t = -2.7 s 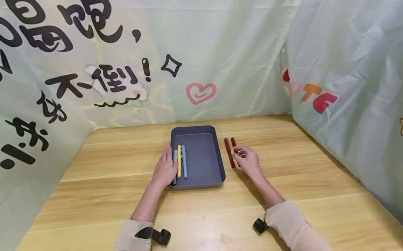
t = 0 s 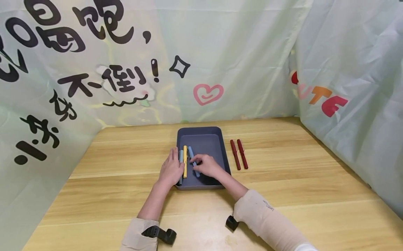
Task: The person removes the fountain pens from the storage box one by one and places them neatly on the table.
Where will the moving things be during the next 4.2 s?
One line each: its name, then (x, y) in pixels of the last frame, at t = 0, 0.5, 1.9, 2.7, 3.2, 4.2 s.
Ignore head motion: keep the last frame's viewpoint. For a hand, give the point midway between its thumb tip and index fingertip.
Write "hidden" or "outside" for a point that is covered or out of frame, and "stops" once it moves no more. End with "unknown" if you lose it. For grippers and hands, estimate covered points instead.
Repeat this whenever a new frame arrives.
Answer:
blue fountain pen: (194, 162) (195, 162) (202, 157) (216, 153) (228, 150) (244, 147)
right hand: (195, 166) (196, 164) (204, 161) (218, 158) (231, 155) (247, 151)

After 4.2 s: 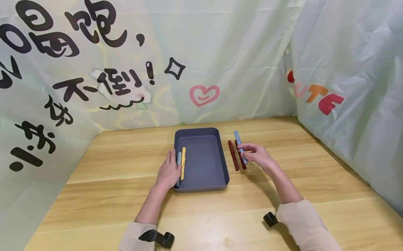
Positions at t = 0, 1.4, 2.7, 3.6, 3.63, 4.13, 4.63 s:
blue fountain pen: (241, 147) (247, 152) stops
right hand: (244, 151) (251, 154) stops

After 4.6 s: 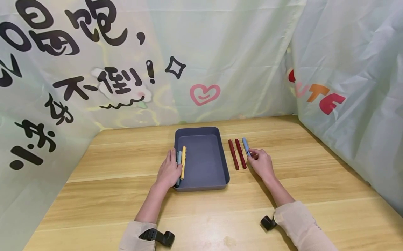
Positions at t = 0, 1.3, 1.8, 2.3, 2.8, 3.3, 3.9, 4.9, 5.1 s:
yellow fountain pen: (184, 162) (184, 162) (184, 162) (183, 162) (187, 163) (191, 163) (193, 164) (203, 157) (206, 156)
right hand: (253, 155) (226, 151) (195, 155) (185, 163) (188, 166) (193, 169) (194, 169) (205, 163) (208, 162)

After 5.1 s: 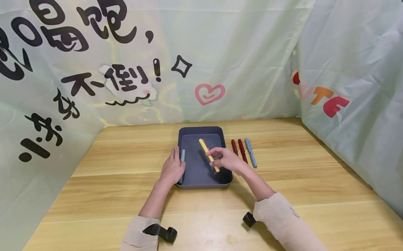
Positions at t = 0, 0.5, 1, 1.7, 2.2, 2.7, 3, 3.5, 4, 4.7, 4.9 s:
yellow fountain pen: (210, 155) (218, 153) (227, 151) (243, 147) (249, 146) (255, 145) (258, 146) (260, 150) stops
right hand: (212, 161) (221, 158) (231, 155) (246, 151) (251, 150) (258, 149) (262, 150) (264, 152) stops

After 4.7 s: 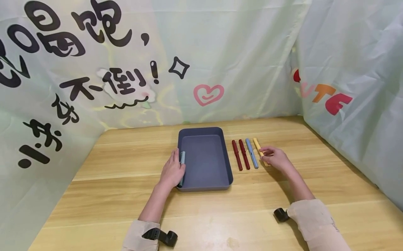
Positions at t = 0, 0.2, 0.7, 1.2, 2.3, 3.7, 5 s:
right hand: (264, 155) (264, 155) (264, 156) (265, 156) (265, 155) (244, 150) (186, 168)

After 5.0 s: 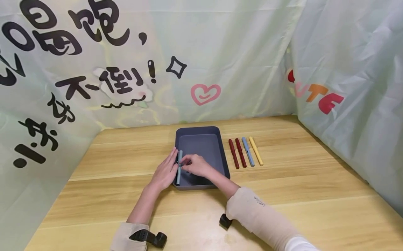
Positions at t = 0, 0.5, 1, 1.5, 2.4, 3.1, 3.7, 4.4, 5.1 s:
gray-green fountain pen: (179, 167) (180, 167) (183, 166) (188, 165) (191, 163) (194, 161) (211, 154) (243, 142) (255, 140)
right hand: (184, 167) (182, 170) (183, 170) (189, 171) (194, 165) (196, 165) (214, 158) (247, 146) (259, 143)

